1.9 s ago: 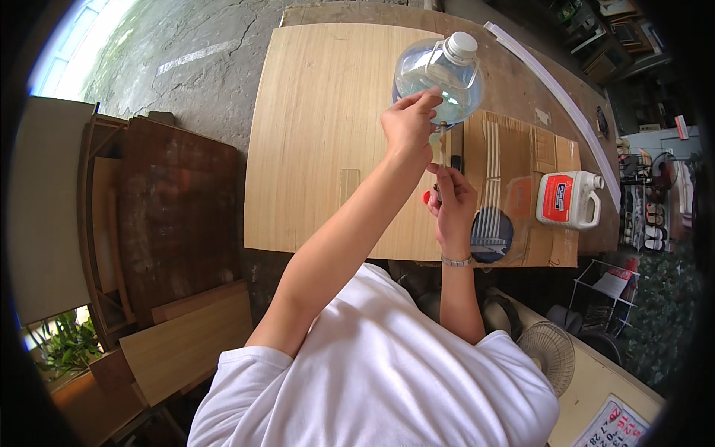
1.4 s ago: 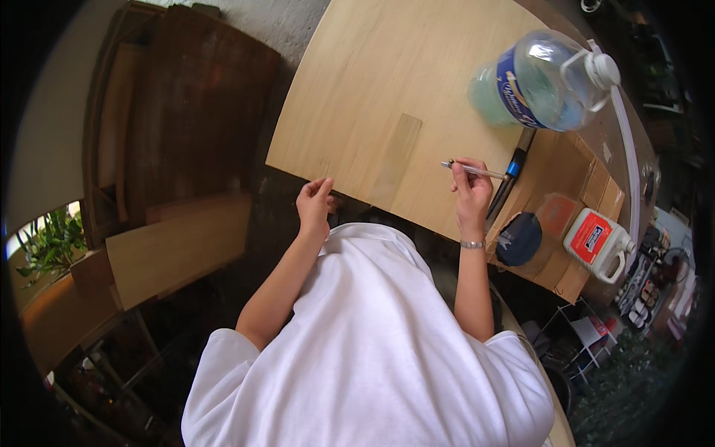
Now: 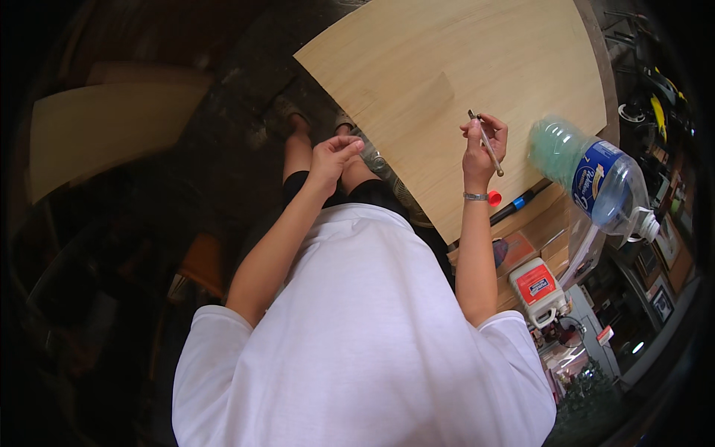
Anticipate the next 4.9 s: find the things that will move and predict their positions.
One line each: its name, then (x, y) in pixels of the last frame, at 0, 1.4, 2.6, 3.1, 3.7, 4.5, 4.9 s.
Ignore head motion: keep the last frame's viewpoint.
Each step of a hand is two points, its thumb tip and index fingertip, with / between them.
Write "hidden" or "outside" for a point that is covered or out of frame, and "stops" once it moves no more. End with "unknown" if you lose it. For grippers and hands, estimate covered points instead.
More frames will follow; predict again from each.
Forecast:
slim metal craft knife: (486, 143) (401, 152) (404, 146) (416, 120) (397, 125) (413, 113) (399, 125)
strip of clear tape: (411, 110) (421, 102) (416, 106) (399, 117) (404, 117) (375, 132) (381, 129)
left hand: (361, 142)/(362, 141) (367, 133)/(364, 131) (369, 132)/(366, 132) (356, 144)/(354, 140) (373, 133)/(368, 134) (346, 150)/(344, 149) (365, 138)/(360, 138)
right hand: (472, 121)/(480, 117) (383, 144)/(387, 142) (388, 141)/(390, 139) (398, 113)/(397, 110) (380, 120)/(383, 116) (394, 106)/(393, 104) (382, 120)/(387, 119)

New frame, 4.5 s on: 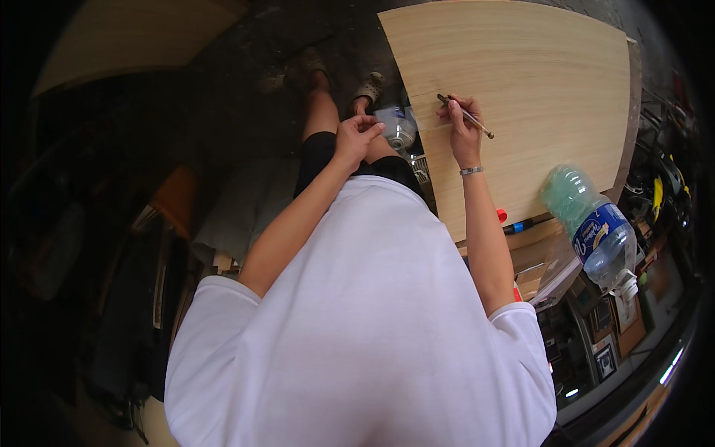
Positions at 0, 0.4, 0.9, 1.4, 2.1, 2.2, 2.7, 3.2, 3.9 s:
slim metal craft knife: (466, 115) (449, 122) (447, 135) (451, 124) (507, 203) (509, 214) (484, 191) (485, 229) (485, 191)
strip of clear tape: (407, 116) (415, 115) (414, 116) (400, 119) (476, 136) (482, 143) (427, 146) (599, 252) hidden
left hand: (385, 125)/(382, 123) (407, 120)/(402, 118) (412, 121)/(407, 117) (400, 127)/(396, 125) (476, 141)/(472, 135) (483, 148)/(479, 144) (431, 144)/(427, 141) (604, 256)/(599, 244) (435, 93)/(423, 86)
right hand: (451, 102)/(449, 100) (435, 111)/(440, 111) (431, 123)/(437, 121) (433, 113)/(440, 114) (500, 188)/(497, 183) (504, 201)/(501, 196) (477, 178)/(472, 175) (485, 218)/(479, 212) (477, 184)/(473, 180)

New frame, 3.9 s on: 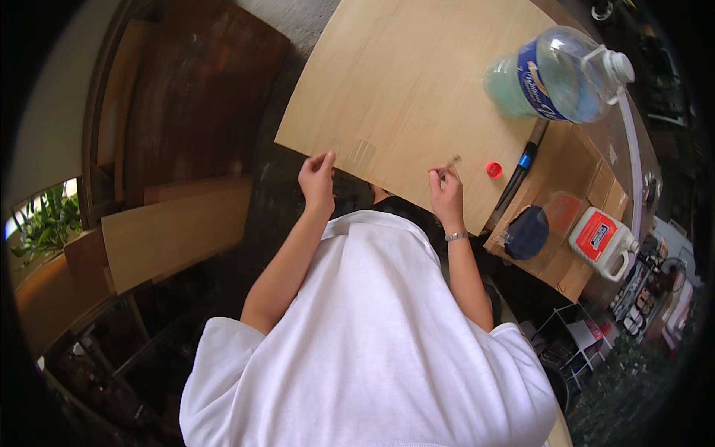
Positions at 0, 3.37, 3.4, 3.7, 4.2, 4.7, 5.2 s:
slim metal craft knife: (448, 168) hidden hidden (415, 268) (480, 291) (496, 262) (509, 270)
left hand: (336, 151)/(333, 153) (277, 175)/(282, 173) (276, 177)/(282, 175) (303, 172)/(307, 171) (457, 234)/(455, 221) (491, 227)/(485, 209) (496, 232)/(494, 224)
right hand: (433, 170)/(432, 170) (515, 194)/(498, 189) (481, 203)/(466, 202) (417, 266)/(410, 264) (488, 285)/(477, 274) (509, 254)/(502, 245) (522, 256)/(513, 254)

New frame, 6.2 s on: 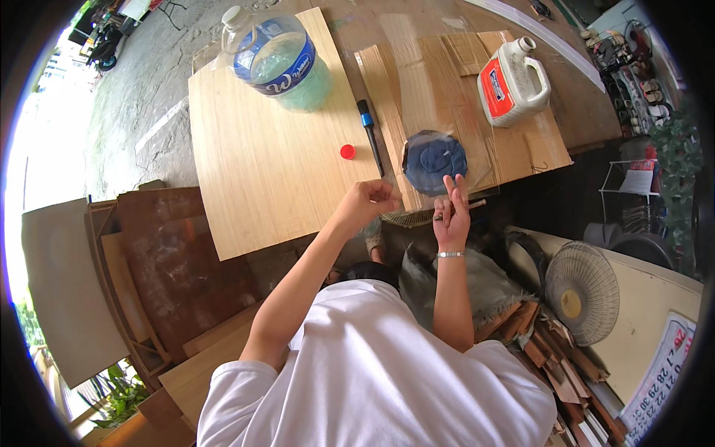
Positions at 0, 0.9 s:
slim metal craft knife: (460, 209) (301, 267)
clear plastic sheet: (438, 123) (242, 220)
left hand: (396, 205)/(396, 198) (230, 277)/(226, 270)
right hand: (459, 191)/(457, 176) (286, 248)/(284, 220)

